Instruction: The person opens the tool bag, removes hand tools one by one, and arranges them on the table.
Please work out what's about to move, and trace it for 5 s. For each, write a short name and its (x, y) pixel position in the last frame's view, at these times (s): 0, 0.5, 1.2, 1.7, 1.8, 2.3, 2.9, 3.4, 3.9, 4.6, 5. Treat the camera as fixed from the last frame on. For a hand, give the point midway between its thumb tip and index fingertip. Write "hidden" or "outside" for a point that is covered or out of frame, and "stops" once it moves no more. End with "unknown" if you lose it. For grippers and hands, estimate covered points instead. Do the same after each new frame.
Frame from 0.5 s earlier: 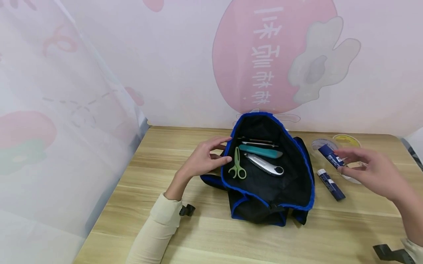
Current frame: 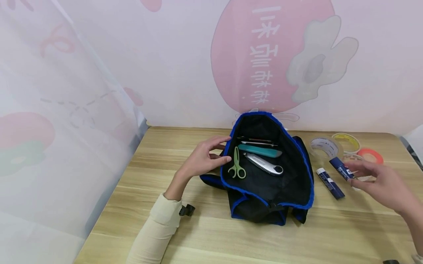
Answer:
blue glue stick: (344, 172) (347, 180) (342, 188) (343, 188) (347, 185) stops
right hand: (335, 172) (337, 180) (334, 185) (334, 181) (334, 178) (326, 168) (294, 151) (276, 145) (260, 148) (250, 154) (249, 159)

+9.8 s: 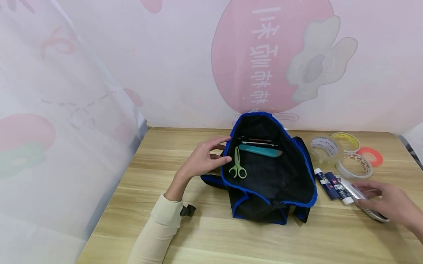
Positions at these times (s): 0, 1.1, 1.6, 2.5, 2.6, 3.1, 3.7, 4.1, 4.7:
right hand: (345, 191) (317, 158) (291, 150) (260, 147) (258, 147) (250, 147) (247, 149) (245, 155) (245, 154)

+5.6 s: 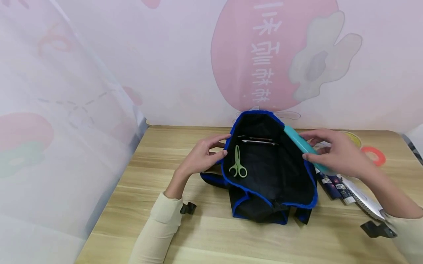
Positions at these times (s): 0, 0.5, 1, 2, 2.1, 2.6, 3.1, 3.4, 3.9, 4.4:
teal utility knife: (307, 149) (339, 160) (372, 175) (384, 194) (385, 195) (383, 197) (383, 201) stops
right hand: (292, 146) (324, 156) (354, 168) (367, 188) (368, 188) (368, 191) (369, 195) (367, 192) (357, 180) (336, 164)

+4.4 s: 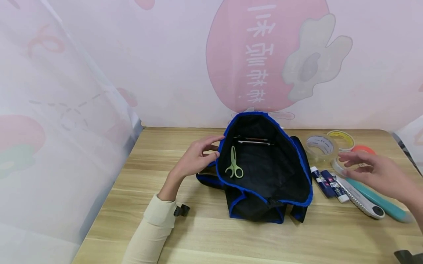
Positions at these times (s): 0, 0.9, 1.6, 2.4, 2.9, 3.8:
light green scissors: (233, 164) (233, 164) (233, 164) (233, 163) (235, 163) (244, 162)
right hand: (330, 163) (272, 144) (241, 150) (227, 165) (229, 166) (236, 166)

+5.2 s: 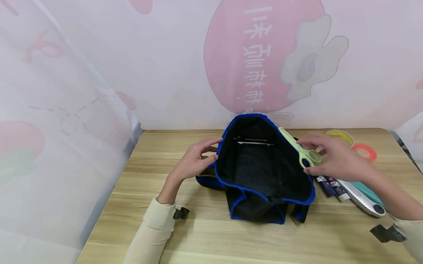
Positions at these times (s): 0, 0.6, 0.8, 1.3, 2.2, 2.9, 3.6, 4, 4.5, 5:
light green scissors: (301, 150) (334, 158) (344, 161) (355, 172) (350, 198) (331, 209) stops
right hand: (291, 156) (322, 163) (332, 166) (344, 178) (340, 203) (319, 214) (319, 199) (314, 177) (292, 160) (266, 153)

